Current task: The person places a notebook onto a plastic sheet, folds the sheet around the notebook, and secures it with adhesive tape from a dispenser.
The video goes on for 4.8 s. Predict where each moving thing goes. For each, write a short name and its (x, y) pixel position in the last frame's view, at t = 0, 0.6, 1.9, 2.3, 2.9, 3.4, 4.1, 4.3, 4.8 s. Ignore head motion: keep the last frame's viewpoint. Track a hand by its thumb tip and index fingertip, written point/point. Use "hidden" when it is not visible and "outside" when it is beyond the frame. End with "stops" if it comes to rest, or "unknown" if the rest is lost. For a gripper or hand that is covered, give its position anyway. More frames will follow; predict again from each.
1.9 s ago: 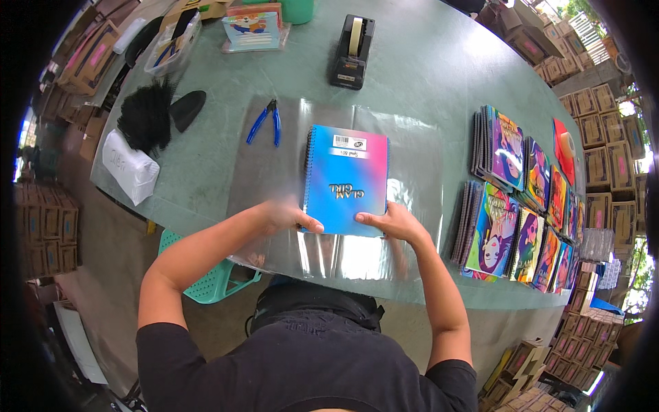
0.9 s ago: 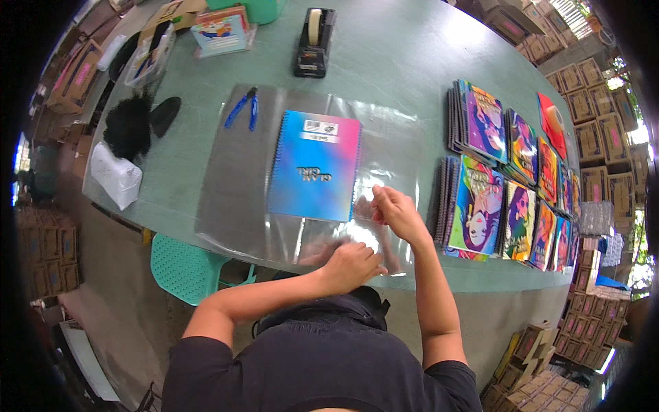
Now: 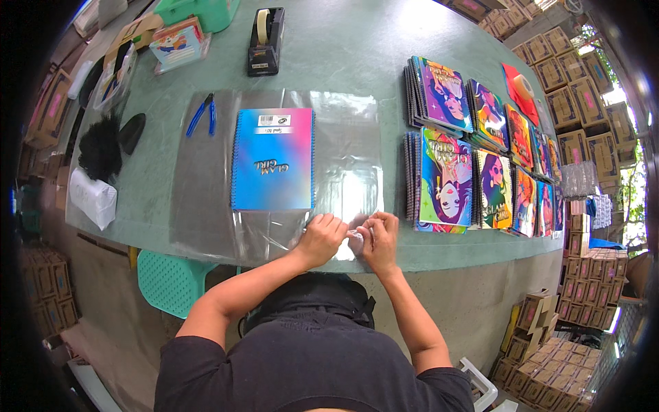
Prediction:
clear plastic wrapping sheet: (280, 177) (277, 172) (270, 166) (277, 168) (278, 166) (269, 166) (265, 167) (277, 163) (284, 167)
blue-handled cutting pliers: (204, 112) (204, 112) (204, 112) (192, 99) (185, 97) stops
left hand: (349, 236)/(340, 232) (345, 246)/(339, 238) (249, 126)/(255, 115) (207, 120)/(207, 111) (263, 120)/(261, 106) (208, 132)/(198, 118) (205, 186)/(202, 187) (236, 162)/(232, 172) (291, 179)/(280, 183)
right hand: (361, 227)/(366, 227) (388, 172)/(360, 187) (260, 197)/(280, 162) (283, 196)/(274, 179) (260, 197)/(274, 163) (275, 173)/(275, 152) (275, 193)/(274, 141) (276, 192)/(277, 139) (296, 187)/(278, 126)

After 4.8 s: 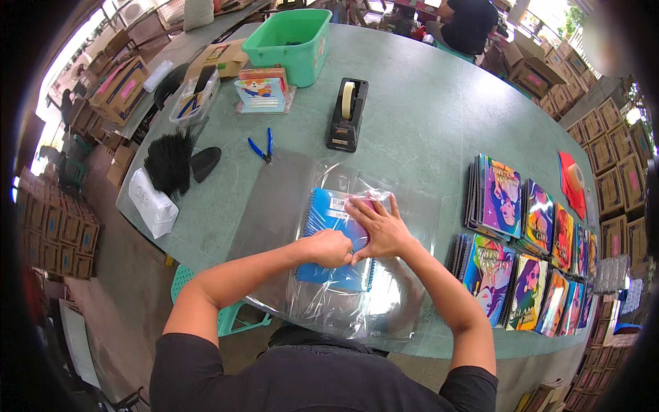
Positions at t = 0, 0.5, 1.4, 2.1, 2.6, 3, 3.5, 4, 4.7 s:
blue-handled cutting pliers: (263, 149) (263, 149) (273, 141) (264, 143) (289, 193) stops
left hand: (349, 258)/(337, 257) (346, 267)/(340, 259) (280, 149)/(274, 146) (264, 152)/(262, 148) (334, 119)/(330, 126) (340, 138)/(340, 142) (343, 121)/(338, 130) (345, 132)/(341, 137) (356, 236)/(353, 231)
right hand: (352, 266)/(347, 206) (352, 235)/(354, 194) (363, 286)/(355, 253) (356, 262)/(353, 249) (349, 263)/(354, 221) (347, 264)/(363, 217) (350, 261)/(362, 218) (349, 261)/(360, 222) (346, 264)/(370, 214)

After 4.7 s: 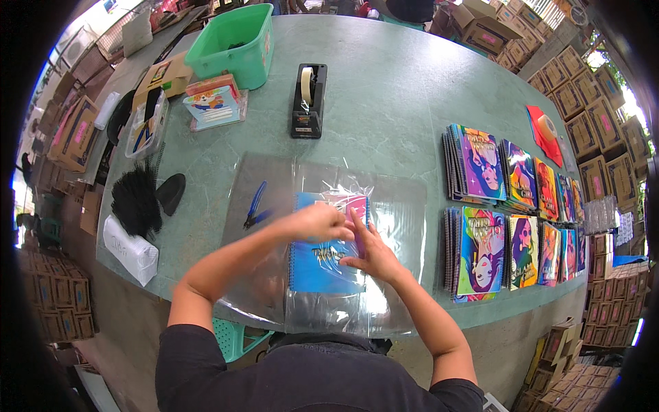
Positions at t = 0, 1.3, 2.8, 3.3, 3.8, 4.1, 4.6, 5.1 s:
left hand: (346, 236)/(342, 230) (337, 239)/(315, 236) (337, 264)/(348, 249) (323, 212)/(325, 210) (308, 101)/(302, 114) (305, 115)/(311, 125) (356, 238)/(344, 232) (326, 228)/(299, 213)
right hand: (342, 264)/(355, 209) (349, 248)/(344, 226) (338, 261)/(348, 230) (344, 259)/(353, 247) (344, 254)/(347, 231) (346, 253)/(349, 224) (341, 253)/(347, 223) (347, 240)/(377, 217)

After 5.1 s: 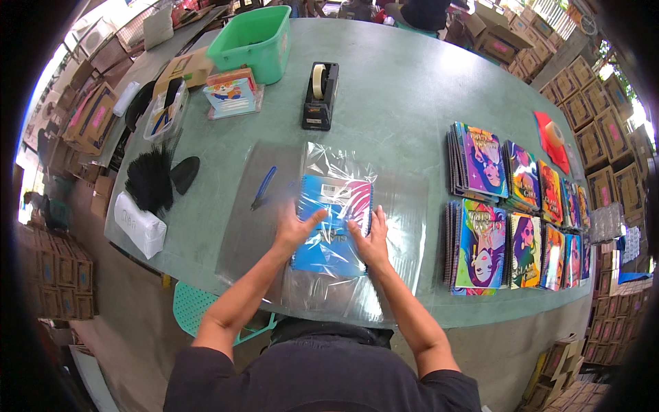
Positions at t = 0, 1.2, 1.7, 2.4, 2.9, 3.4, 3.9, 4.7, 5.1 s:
stack of blue and pink spiral notebooks: (332, 226) (349, 235) (349, 217) (349, 218) (348, 219) (343, 218) (349, 220) (351, 221) (353, 227)
clear plastic wrapping sheet: (333, 229) (348, 246) (349, 219) (347, 227) (348, 221) (342, 214) (350, 207) (351, 220) (353, 225)
left hand: (325, 214)/(300, 200) (295, 275)/(284, 219) (338, 237)/(325, 201) (314, 317)/(315, 298) (283, 214)/(283, 173) (335, 231)/(329, 220) (333, 204)/(329, 192) (306, 124)/(304, 112) (319, 107)/(318, 118)
right hand: (346, 228)/(376, 208) (390, 285)/(428, 226) (374, 228)/(386, 206) (385, 249)/(387, 232) (375, 246)/(362, 230) (363, 246)/(365, 231) (368, 220)/(367, 196) (369, 248)/(363, 235) (371, 252)/(364, 237)

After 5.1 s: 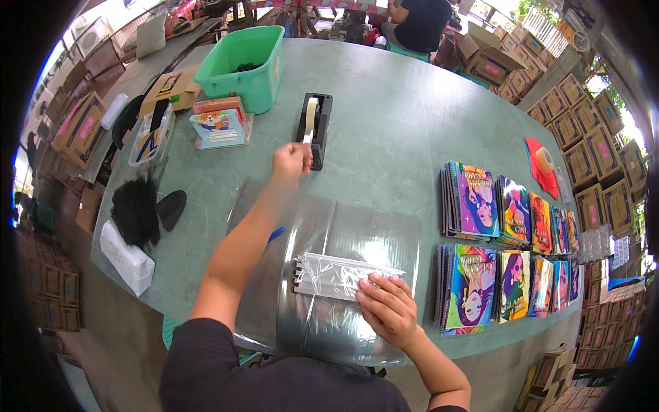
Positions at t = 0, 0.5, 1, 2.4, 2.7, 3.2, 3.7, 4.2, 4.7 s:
stack of blue and pink spiral notebooks: (347, 280) (343, 275) (342, 278) (342, 315) (351, 315) (343, 280) stops
clear plastic wrapping sheet: (347, 280) (344, 281) (343, 282) (339, 321) (351, 327) (344, 293) (344, 314) (353, 300) (349, 297)
left hand: (308, 143)/(307, 154) (342, 321)/(326, 312) (319, 292)/(294, 297) (301, 269)/(288, 250) (321, 342)/(333, 324) (344, 376)/(361, 363) (319, 397)/(338, 391) (333, 313)/(335, 303) (347, 277)/(350, 271)
right hand: (365, 305)/(359, 294) (359, 296)/(355, 286) (367, 293)/(355, 287) (414, 339)/(400, 320) (395, 350)/(399, 343) (386, 312)/(382, 302) (375, 314)/(356, 298) stops

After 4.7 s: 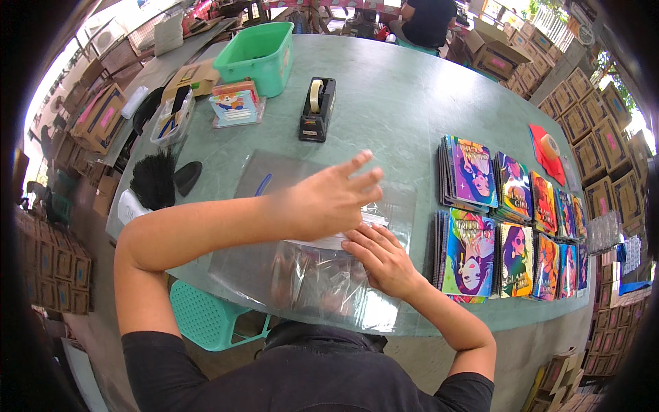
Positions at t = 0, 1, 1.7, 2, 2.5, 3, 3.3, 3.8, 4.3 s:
clear plastic wrapping sheet: (340, 237) (338, 235) (339, 221) (334, 231) (333, 238) (331, 230) (334, 234) (334, 233) (331, 227)
left hand: (337, 212)/(341, 208) (299, 262)/(295, 227) (328, 225)/(332, 207) (332, 256)/(327, 244) (326, 266)/(330, 259) (323, 218)/(328, 208) (305, 106)/(302, 115) (320, 120)/(318, 127) (294, 241)/(295, 255)
right hand: (365, 262)/(346, 242) (358, 259)/(354, 242) (359, 227)/(357, 212) (354, 237)/(352, 233) (366, 267)/(363, 257) (351, 259)/(330, 240) (351, 271)/(328, 242) (351, 266)/(330, 240) (350, 248)/(329, 230)

